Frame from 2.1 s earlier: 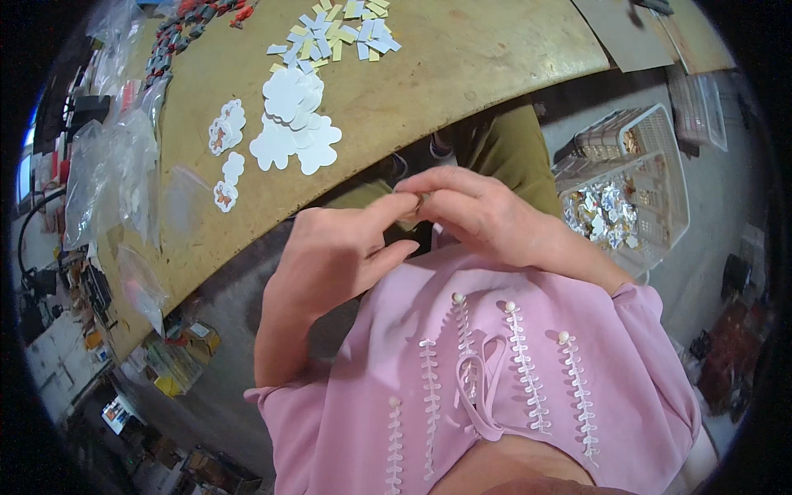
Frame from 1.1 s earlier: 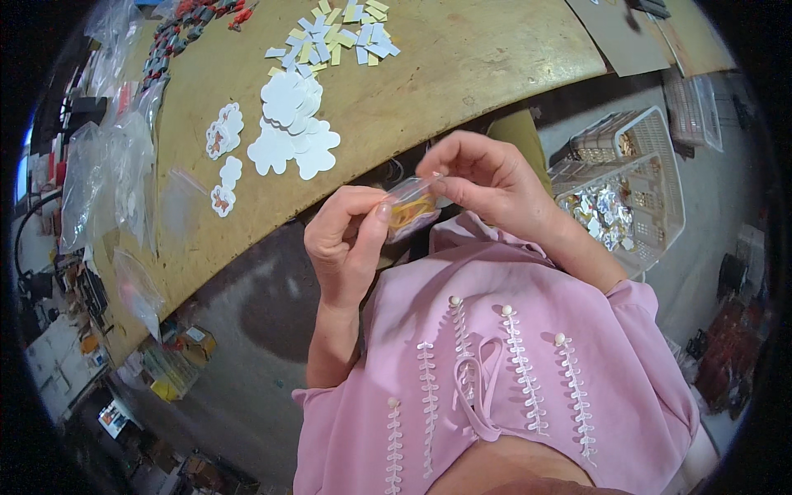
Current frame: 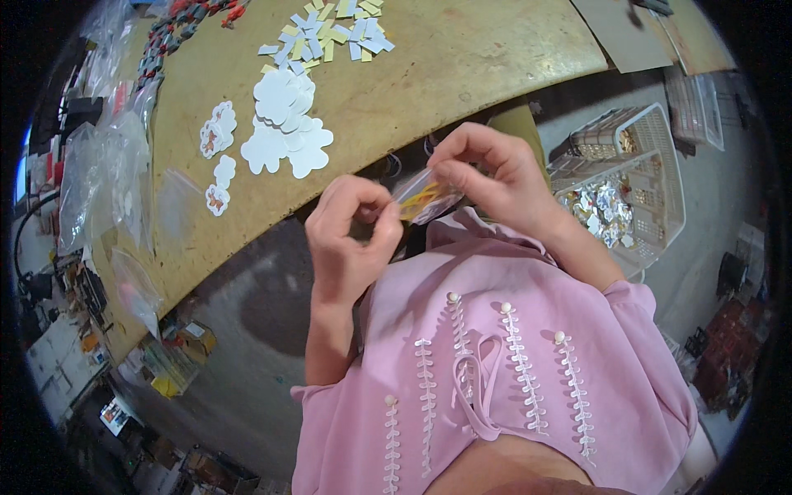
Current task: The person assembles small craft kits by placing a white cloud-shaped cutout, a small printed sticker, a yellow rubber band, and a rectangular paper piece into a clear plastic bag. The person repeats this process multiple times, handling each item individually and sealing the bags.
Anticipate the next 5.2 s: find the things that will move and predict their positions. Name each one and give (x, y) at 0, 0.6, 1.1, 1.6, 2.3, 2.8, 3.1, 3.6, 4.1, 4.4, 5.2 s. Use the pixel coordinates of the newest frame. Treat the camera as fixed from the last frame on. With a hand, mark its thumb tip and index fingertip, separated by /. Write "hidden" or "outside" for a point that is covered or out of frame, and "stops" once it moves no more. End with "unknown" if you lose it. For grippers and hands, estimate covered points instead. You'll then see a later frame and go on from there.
clear zip bag with kit parts: (426, 198) (437, 221) (546, 139) hidden hidden hidden hidden hidden hidden hidden hidden
small clear zip bag: hidden hidden hidden (175, 197) (353, 206) (392, 188) (393, 193) (399, 249) (403, 244) (403, 236) (403, 221)
left hand: (393, 202)/(384, 201) (403, 202)/(422, 174) (379, 207)/(383, 192) (180, 198)/(179, 207) (326, 216)/(316, 220) (400, 212)/(381, 195) (371, 199)/(366, 191) (394, 257)/(382, 255) (368, 248)/(358, 226) (280, 166)/(258, 141) (239, 164)/(229, 131)
right hand: (436, 169)/(434, 167) (462, 136)/(426, 154) (542, 143)/(532, 122) (592, 189)/(595, 184) (379, 209)/(368, 210) (389, 193)/(403, 212) (394, 198)/(413, 221) (411, 245)/(393, 223) (441, 254)/(417, 247) (443, 243)/(413, 236) (436, 225)/(416, 219)

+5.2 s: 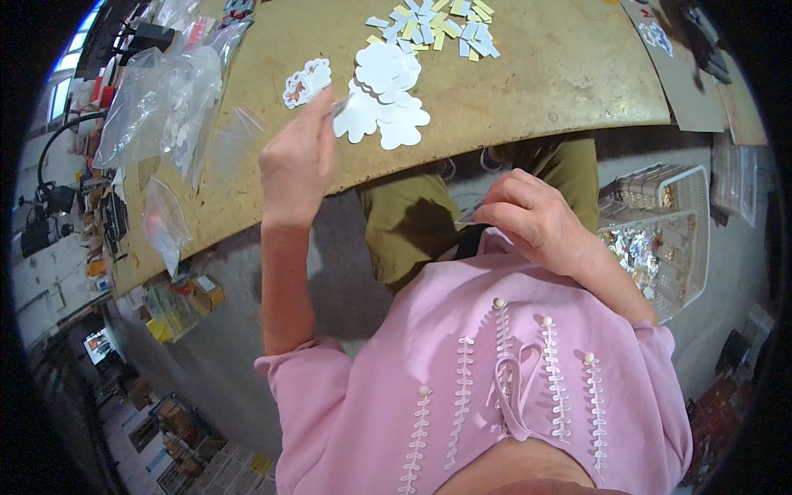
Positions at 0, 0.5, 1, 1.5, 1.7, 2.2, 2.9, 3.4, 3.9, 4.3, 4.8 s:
small clear zip bag: (470, 215) (446, 191) (450, 200) (451, 207) (452, 206) (450, 206) (454, 206) (456, 207) (443, 201) (452, 203) (476, 196)
white cloud-shaped cutout with blue print: (345, 111) (404, 177) (419, 202) (439, 205) (449, 203) hidden hidden hidden hidden hidden hidden
small printed sticker: (288, 149) (288, 149) (288, 149) (288, 149) (288, 149) (288, 149) (290, 145) (281, 142) (426, 210) hidden hidden
left hand: (321, 121)/(322, 86) (380, 195)/(382, 155) (411, 215)/(403, 202) (435, 210)/(431, 197) (435, 215)/(425, 206) (437, 229)/(440, 214) (297, 157)/(285, 144) (282, 152)/(276, 145) (404, 208)/(402, 202) (428, 217)/(435, 200) (413, 126)/(415, 114)
right hand: (498, 226)/(484, 216) (474, 223)/(465, 204) (470, 228)/(464, 208) (465, 233)/(458, 215) (468, 231)/(458, 212) (469, 238)/(460, 216) (481, 227)/(467, 216) (483, 227)/(468, 214) (466, 227)/(460, 210) (470, 233)/(465, 213) (496, 224)/(496, 208)

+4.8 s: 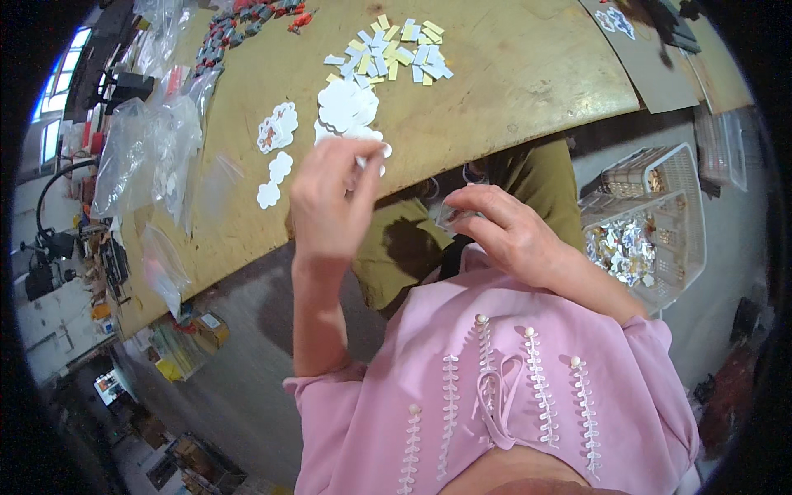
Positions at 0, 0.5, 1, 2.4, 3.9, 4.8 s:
small clear zip bag: (447, 218) (459, 208) (461, 205) (435, 200) (422, 203) (457, 179)
small bunch of rectangular paper pieces: hidden (361, 54) (355, 66) (413, 150) (418, 202) hidden
left hand: (375, 160)/(376, 148) (369, 72)/(353, 77) (358, 71)/(352, 60) (415, 150)/(411, 140) (401, 224)/(408, 192) (307, 115)/(311, 104)
right hand: (470, 242)/(468, 226) (479, 236)/(477, 221) (480, 229)/(478, 216) (459, 221)/(449, 207) (441, 215)/(432, 205) (469, 155)/(457, 147)

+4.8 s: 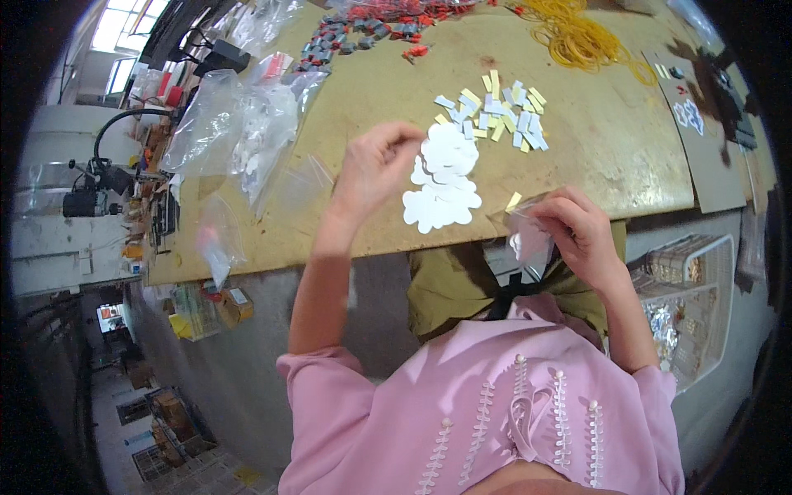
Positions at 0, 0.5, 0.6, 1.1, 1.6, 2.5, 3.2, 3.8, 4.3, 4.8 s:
small clear zip bag: (528, 239) (530, 238) (529, 239) (527, 241) (538, 249) (502, 255) (517, 245) (540, 242) (554, 251) (559, 221)
small gray and red motor: hidden hidden hidden (350, 95) (351, 100) (499, 210) hidden hidden hidden hidden
bunch of gray and red motors: hidden (317, 53) (318, 57) (366, 75) (352, 86) stops
small red plastic piece: hidden hidden hidden hidden hidden hidden hidden (427, 51) (416, 48) (564, 131)
left hand: (408, 144)/(412, 133) (322, 51)/(298, 44) (322, 52)/(301, 47) (366, 91)/(361, 73) (358, 97)/(357, 90) (517, 215)/(501, 197) (519, 254)/(518, 214) (514, 241)/(512, 231) (405, 51)/(409, 39) (518, 126)/(523, 104)
right hand: (542, 219)/(536, 210) (545, 225)/(537, 213) (543, 227)/(536, 215) (540, 228)/(534, 217) (555, 247)/(553, 237) (517, 248)/(513, 241) (538, 216)/(532, 212) (562, 233)/(554, 227) (575, 266)/(568, 253) (578, 240)/(568, 226)

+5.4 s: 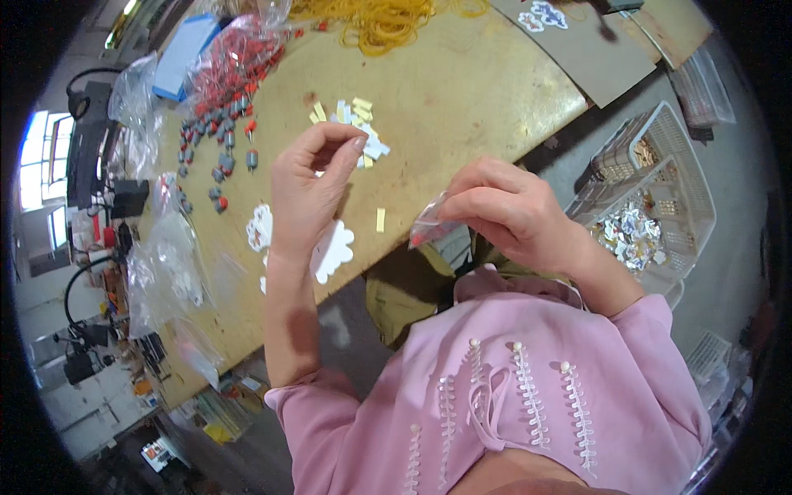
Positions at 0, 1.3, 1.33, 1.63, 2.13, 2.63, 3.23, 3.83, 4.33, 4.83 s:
small clear zip bag: (431, 224) (452, 216) (452, 215) (459, 213) (457, 220) (453, 225) (424, 245) (413, 259) (397, 258) (382, 269)
small bunch of yellow rubber bands: hidden (378, 30) (380, 28) (374, 17) (350, 36) (331, 52) (368, 221) (401, 257) (386, 255) (380, 253)
left hand: (356, 144)/(359, 136) (372, 38)/(376, 27) (374, 33)/(378, 22) (383, 6)/(376, 2) (346, 25)/(344, 27) (321, 47)/(320, 46) (357, 221)/(353, 203) (386, 262)/(381, 225) (362, 261)/(364, 241) (355, 266)/(350, 255)
right hand: (457, 223)/(447, 210) (469, 225)/(472, 216) (469, 225)/(472, 216) (475, 221)/(478, 213) (474, 229)/(475, 221) (470, 237)/(469, 228) (456, 258)/(444, 253) (433, 274)/(410, 266) (424, 281)/(405, 272) (415, 279)/(392, 275)

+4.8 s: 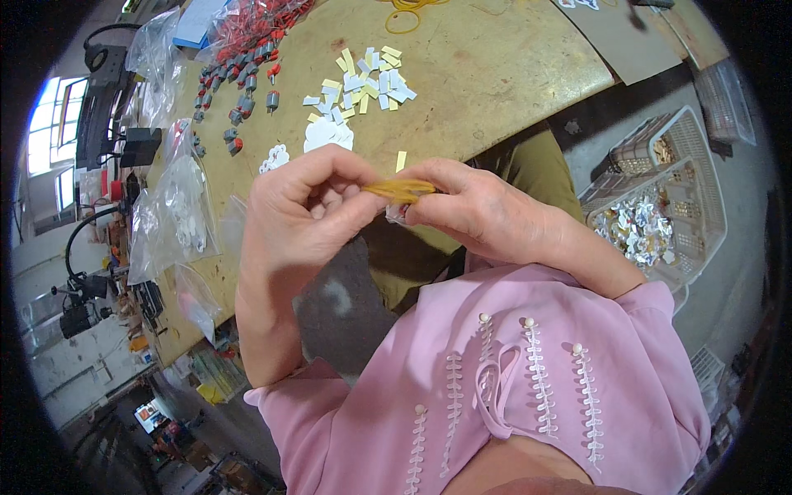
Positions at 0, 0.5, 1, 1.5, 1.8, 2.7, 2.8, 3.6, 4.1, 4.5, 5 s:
small clear zip bag: (400, 210) (416, 194) (401, 213) (397, 222) (395, 203) (416, 195) (414, 197) (601, 169) hidden hidden hidden
small clear zip bag: hidden hidden hidden hidden hidden hidden hidden hidden (242, 208) (217, 221) (494, 248)
small bunch of yellow rubber bands: (401, 191) (414, 181) (397, 202) (394, 197) (392, 195) (414, 202) (417, 202) hidden hidden hidden hidden
left hand: (374, 198)/(370, 187) (397, 202)/(395, 188) (385, 231)/(383, 192) (412, 234)/(402, 215) (396, 222)/(379, 188) (381, 193)/(390, 182) (390, 192)/(392, 181) (265, 212)/(260, 214) (243, 215)/(242, 214) (210, 222)/(208, 223) (469, 249)/(467, 247)
right hand: (434, 225)/(410, 217) (430, 218)/(408, 211) (426, 210)/(413, 205) (419, 231)/(400, 224) (419, 194)/(403, 193) (435, 166)/(429, 164) (434, 168)/(429, 168) (596, 135)/(592, 133) (633, 247)/(637, 246) (637, 223)/(635, 221) (506, 256)/(491, 245)

